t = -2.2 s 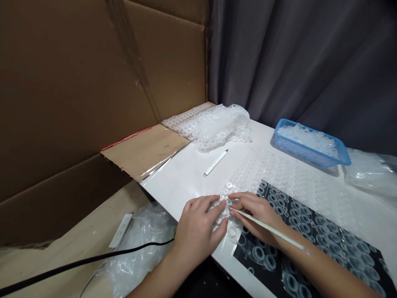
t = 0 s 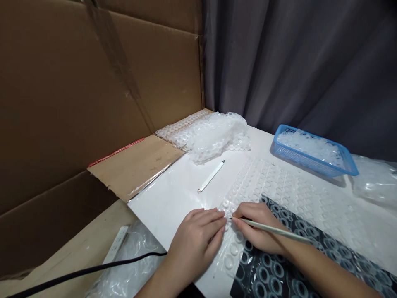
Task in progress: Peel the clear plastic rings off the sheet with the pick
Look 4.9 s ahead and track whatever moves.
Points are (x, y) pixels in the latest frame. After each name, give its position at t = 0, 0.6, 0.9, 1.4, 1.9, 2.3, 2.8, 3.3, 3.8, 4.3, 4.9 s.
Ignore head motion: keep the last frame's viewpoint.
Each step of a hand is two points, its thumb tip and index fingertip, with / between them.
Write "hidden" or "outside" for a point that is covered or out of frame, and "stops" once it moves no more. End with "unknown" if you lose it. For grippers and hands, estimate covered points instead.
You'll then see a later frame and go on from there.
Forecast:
white pick tool: (270, 229) (286, 233) (281, 231) (277, 232) (288, 218) (278, 222) (277, 234) (280, 209) (278, 208) (277, 209) (288, 205)
left hand: (221, 229)/(233, 221) (222, 229)/(231, 225) (222, 229)/(230, 223) (220, 226)/(235, 208) (218, 226)/(233, 214) (219, 227)/(233, 214) (219, 227)/(232, 217) (234, 217)/(237, 202) (232, 217)/(237, 201) (231, 217)/(236, 202) (230, 219)/(235, 209)
right hand: (236, 220)/(238, 230) (249, 207)/(248, 213) (243, 217)/(243, 221) (242, 218)/(244, 223) (251, 200)/(249, 202) (241, 217)/(243, 219) (250, 203)/(244, 203) (245, 207)/(243, 205) (245, 207)/(244, 206) (244, 207)/(243, 208) (253, 188)/(252, 189)

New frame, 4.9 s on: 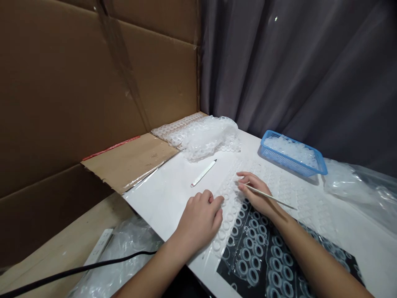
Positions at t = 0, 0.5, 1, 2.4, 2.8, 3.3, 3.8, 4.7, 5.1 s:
white pick tool: (268, 196) (261, 193) (250, 212) (267, 189) (263, 189) (259, 198) (265, 179) (260, 195) (262, 178)
left hand: (219, 210)/(223, 202) (220, 210)/(224, 201) (220, 210)/(224, 203) (227, 191)/(221, 182) (230, 182)/(223, 182) (230, 185)/(223, 183) (232, 181)/(223, 181) (232, 181)/(226, 180) (229, 178)/(223, 180)
right hand: (240, 183)/(239, 184) (235, 190)/(234, 193) (231, 194)/(229, 194) (244, 177)/(242, 178) (238, 186)/(236, 186) (236, 187)/(234, 189) (242, 177)/(240, 178) (243, 176)/(239, 177) (240, 177)/(239, 180)

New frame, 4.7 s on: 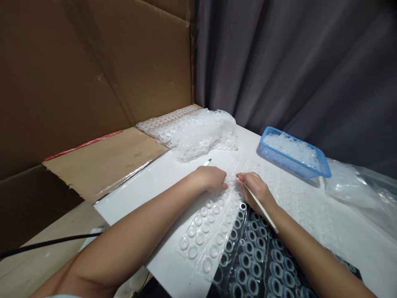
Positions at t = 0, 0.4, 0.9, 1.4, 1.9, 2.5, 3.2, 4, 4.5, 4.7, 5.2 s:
white pick tool: (259, 204) (262, 184) (267, 176) (266, 180) (265, 180) (262, 192) (280, 170) (265, 177) (260, 191) (269, 179) (266, 176)
left hand: (228, 186)/(221, 184) (224, 184)/(218, 185) (233, 190)/(221, 187) (233, 190)/(220, 186) (233, 190)/(221, 187) (231, 189)/(221, 189) (228, 197)/(224, 195) (230, 184)/(226, 184) (231, 186)/(225, 190) (230, 187)/(227, 187) (232, 187)/(236, 176)
right hand: (240, 182)/(237, 183) (237, 183)/(236, 185) (243, 178)/(245, 182) (241, 182)/(238, 180) (240, 184)/(237, 181) (237, 186)/(233, 187) (252, 162)/(251, 162) (240, 177)/(238, 178) (239, 179)/(237, 182) (248, 167)/(245, 169) (241, 174)/(240, 174)

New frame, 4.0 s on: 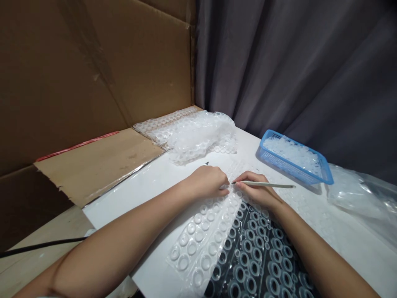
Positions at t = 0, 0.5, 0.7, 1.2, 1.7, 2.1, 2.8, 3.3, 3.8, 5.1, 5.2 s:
white pick tool: (263, 184) (258, 198) (268, 186) (264, 183) (258, 191) (259, 185) (261, 167) (260, 174) (267, 171) (267, 166) (266, 167)
left hand: (227, 190)/(223, 190) (227, 192)/(221, 196) (227, 193)/(224, 193) (228, 193)/(233, 181) (227, 194)/(231, 180) (226, 194)/(227, 181) (230, 184)/(235, 175) (230, 184)/(237, 175) (232, 185)/(236, 170) (235, 188)/(239, 171) (235, 188)/(240, 171)
right hand: (237, 183)/(235, 183) (236, 185)/(234, 188) (246, 173)/(243, 174) (239, 180)/(238, 179) (238, 181)/(235, 184) (245, 171)/(242, 175) (239, 169)/(240, 171) (238, 172)/(237, 174) (246, 162)/(246, 164) stops

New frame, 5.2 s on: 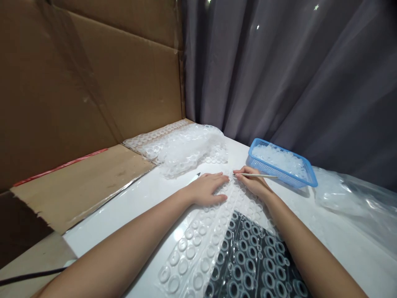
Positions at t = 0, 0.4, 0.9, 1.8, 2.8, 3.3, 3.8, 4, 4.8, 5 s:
white pick tool: (256, 175) (256, 175) (253, 180) (257, 168) (254, 169) (251, 170) (251, 169) (252, 172) (246, 176) (243, 180)
left hand: (228, 199)/(232, 181) (229, 198)/(232, 181) (227, 198)/(232, 183) (230, 175)/(233, 169) (223, 169)/(227, 161) (224, 170)/(228, 162) (223, 171)/(227, 165) (222, 172)/(226, 166) (221, 176)/(224, 171) (220, 177)/(222, 172)
right hand: (237, 174)/(238, 177) (237, 175)/(238, 177) (238, 172)/(238, 175) (238, 168)/(241, 170) (235, 167)/(235, 169) (231, 170)/(232, 172) (238, 164)/(237, 166) (233, 172)/(233, 173) (227, 176)/(226, 178) (225, 178)/(223, 178)

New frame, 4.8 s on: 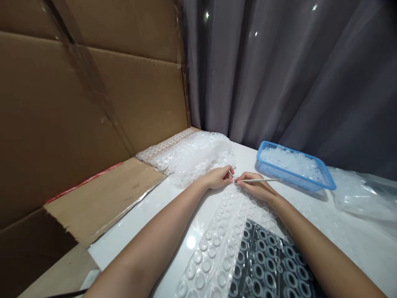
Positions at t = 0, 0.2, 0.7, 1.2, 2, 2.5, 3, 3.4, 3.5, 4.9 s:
white pick tool: (257, 180) (254, 185) (263, 183) (256, 184) (256, 188) (254, 191) (247, 202) (258, 191) (258, 190) (260, 204)
left hand: (231, 182)/(233, 176) (230, 182)/(232, 177) (228, 182)/(231, 178) (229, 185)/(231, 184) (226, 191)/(230, 184) (226, 190)/(227, 189) (224, 191)/(226, 188) (228, 185)/(227, 189) (230, 186)/(227, 189) (226, 191)/(228, 189)
right hand: (238, 182)/(237, 183) (236, 184)/(233, 184) (242, 177)/(241, 178) (236, 185)/(236, 187) (235, 189)/(235, 192) (234, 191)/(233, 194) (235, 188)/(235, 194) (238, 185)/(237, 189) (238, 185)/(236, 189) (236, 198)/(234, 196)

